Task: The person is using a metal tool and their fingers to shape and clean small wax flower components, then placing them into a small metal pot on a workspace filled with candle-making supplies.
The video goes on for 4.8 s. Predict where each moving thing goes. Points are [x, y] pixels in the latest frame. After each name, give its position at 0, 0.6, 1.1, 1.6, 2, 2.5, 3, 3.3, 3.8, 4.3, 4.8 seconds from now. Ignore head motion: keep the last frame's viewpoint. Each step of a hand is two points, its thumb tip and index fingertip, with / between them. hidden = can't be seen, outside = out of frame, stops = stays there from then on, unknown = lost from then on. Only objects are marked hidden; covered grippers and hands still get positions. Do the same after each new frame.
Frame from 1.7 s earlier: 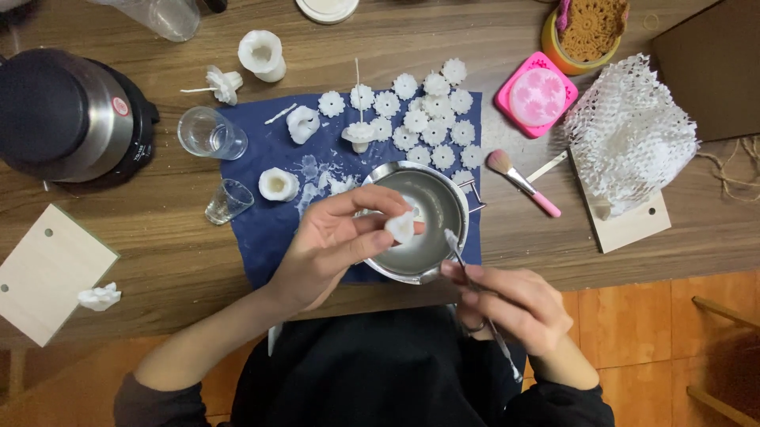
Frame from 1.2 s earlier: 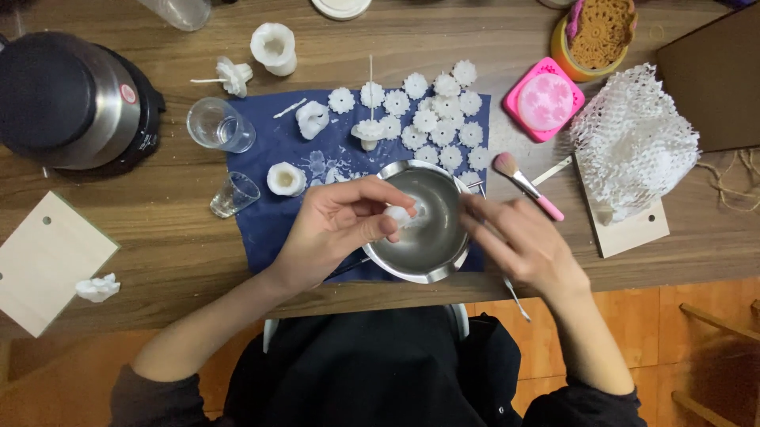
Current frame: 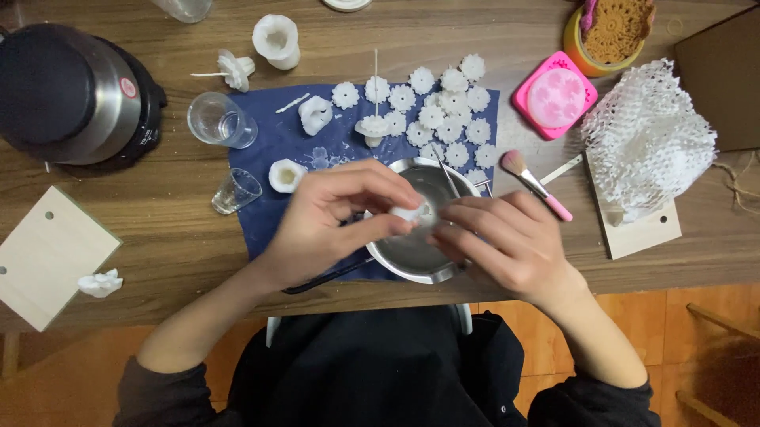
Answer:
small white wax flower piece: [406, 215] [406, 230] [363, 240] [362, 237] [374, 232] [393, 233] [424, 208] [421, 210] [411, 216] [406, 207] [409, 203]
left hand: [415, 229]/[422, 205] [432, 257]/[438, 225] [386, 281]/[386, 238] [389, 278]/[385, 239] [399, 270]/[397, 235] [418, 264]/[418, 228] [436, 226]/[450, 188] [425, 224]/[439, 187] [424, 237]/[423, 218] [404, 213]/[411, 200] [403, 214]/[413, 187]
right hand: [449, 233]/[436, 230] [415, 195]/[407, 185] [441, 135]/[442, 130] [387, 181]/[398, 178] [406, 203]/[425, 208] [458, 215]/[418, 226] [465, 202]/[466, 197] [433, 235]/[427, 194] [416, 239]/[407, 217] [463, 229]/[448, 223] [432, 223]/[433, 201]

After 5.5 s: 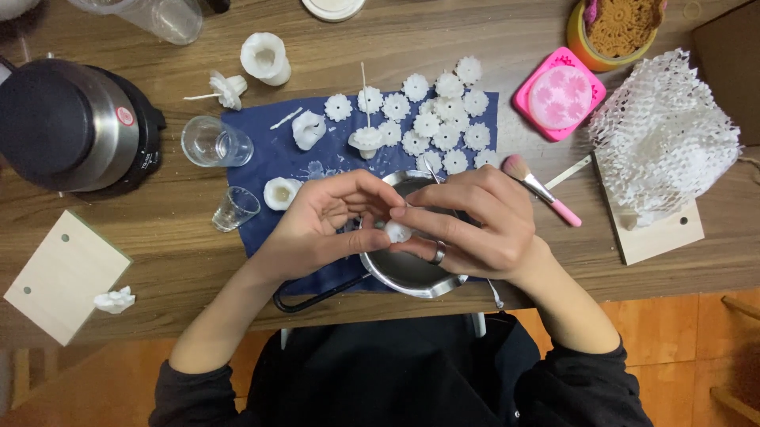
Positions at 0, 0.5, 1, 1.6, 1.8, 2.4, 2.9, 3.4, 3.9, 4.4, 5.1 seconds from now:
left hand: [391, 241]/[400, 207] [394, 243]/[405, 207] [396, 243]/[403, 209] [391, 249]/[399, 210] [392, 252]/[400, 213] [391, 253]/[399, 217] [387, 253]/[402, 220] [393, 261]/[405, 221] [386, 255]/[394, 219] [397, 247]/[399, 221] [392, 242]/[397, 226]
right hand: [401, 244]/[397, 210] [396, 235]/[393, 219] [395, 234]/[392, 218] [399, 246]/[394, 228] [399, 248]/[396, 232] [402, 248]/[398, 235] [400, 250]/[397, 234] [405, 252]/[402, 236] stops

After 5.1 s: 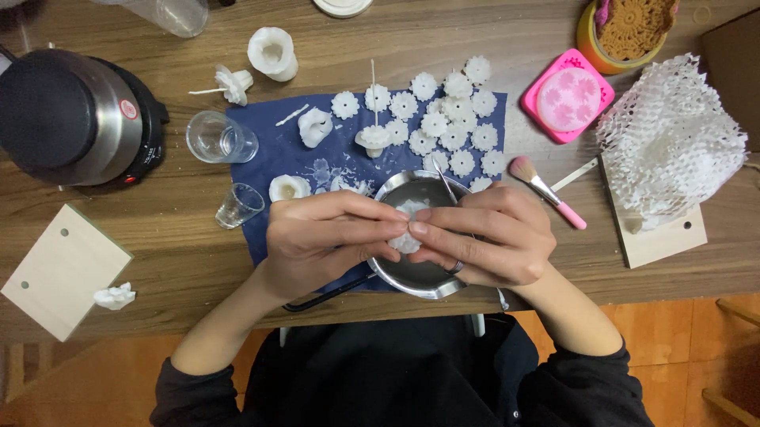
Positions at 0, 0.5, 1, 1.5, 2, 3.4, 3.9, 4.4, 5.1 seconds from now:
left hand: [401, 244]/[408, 228] [402, 238]/[405, 227] [408, 241]/[414, 224] [407, 241]/[411, 228] [412, 246]/[412, 227] [401, 242]/[407, 230] [402, 242]/[408, 231] [404, 240]/[411, 231] [416, 255]/[414, 227]

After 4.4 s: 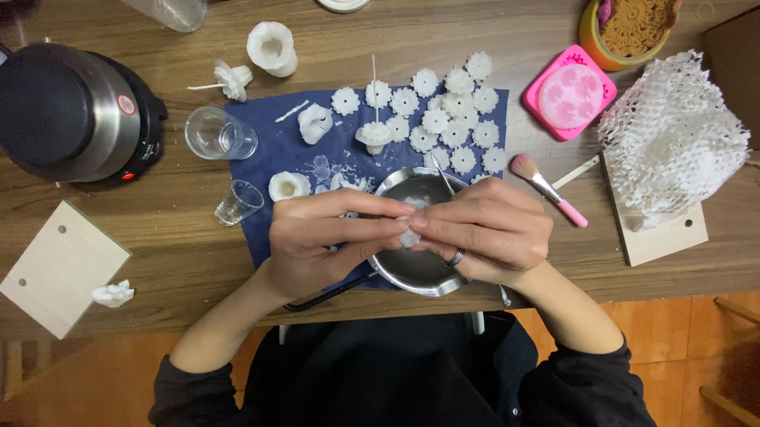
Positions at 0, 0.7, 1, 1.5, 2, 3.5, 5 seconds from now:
small white wax flower piece: [408, 234] [409, 235] [404, 230] [402, 232] [405, 237] [402, 228] [391, 222]
left hand: [405, 237]/[413, 228] [418, 252]/[416, 223] [412, 244]/[414, 211] [403, 245]/[412, 214] [404, 249]/[416, 217] [410, 243]/[413, 213] [395, 238]/[400, 205]
right hand: [417, 238]/[411, 230] [411, 239]/[413, 222] [411, 237]/[413, 221] [410, 234]/[412, 219] [406, 239]/[405, 229] [427, 232]/[431, 222] [425, 241]/[433, 252]

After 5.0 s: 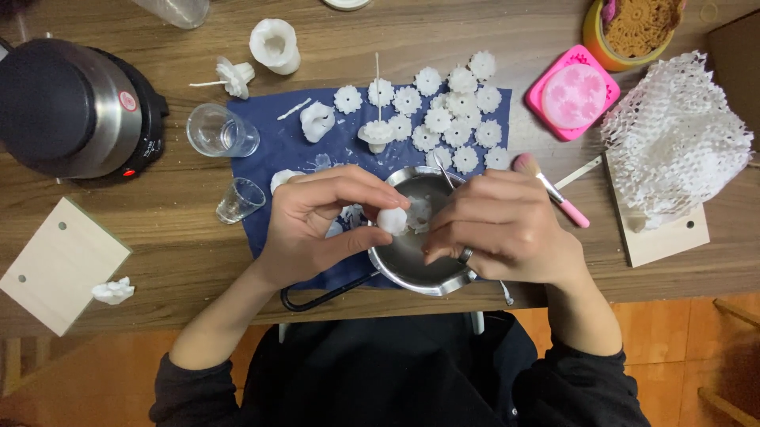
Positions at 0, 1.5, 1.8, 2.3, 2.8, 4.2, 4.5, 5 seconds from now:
small white wax flower piece: [392, 221] [397, 220] [396, 218] [374, 225] [369, 226] [394, 232] [393, 235] [391, 239]
left hand: [396, 237]/[401, 204] [395, 232]/[405, 203] [394, 232]/[403, 200] [375, 238]/[382, 205] [373, 242]/[377, 204] [393, 240]/[394, 222] [392, 239]/[391, 223] [389, 240]/[391, 229]
right hand: [425, 240]/[434, 252] [418, 223]/[437, 238] [415, 229]/[436, 240] [439, 238]/[431, 235] [439, 236]/[412, 241] [402, 230]/[401, 220] [403, 229]/[402, 222] [405, 231]/[397, 230]

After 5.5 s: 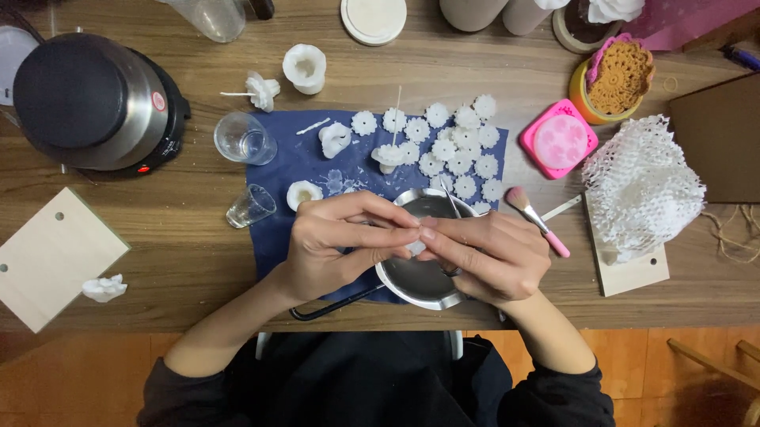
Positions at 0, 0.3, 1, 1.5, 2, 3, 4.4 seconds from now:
right hand: [430, 239]/[419, 239] [426, 242]/[425, 234] [421, 247]/[421, 243] [421, 248]/[421, 248] [420, 253]/[421, 240] [421, 249]/[417, 242] [414, 247]/[418, 233]

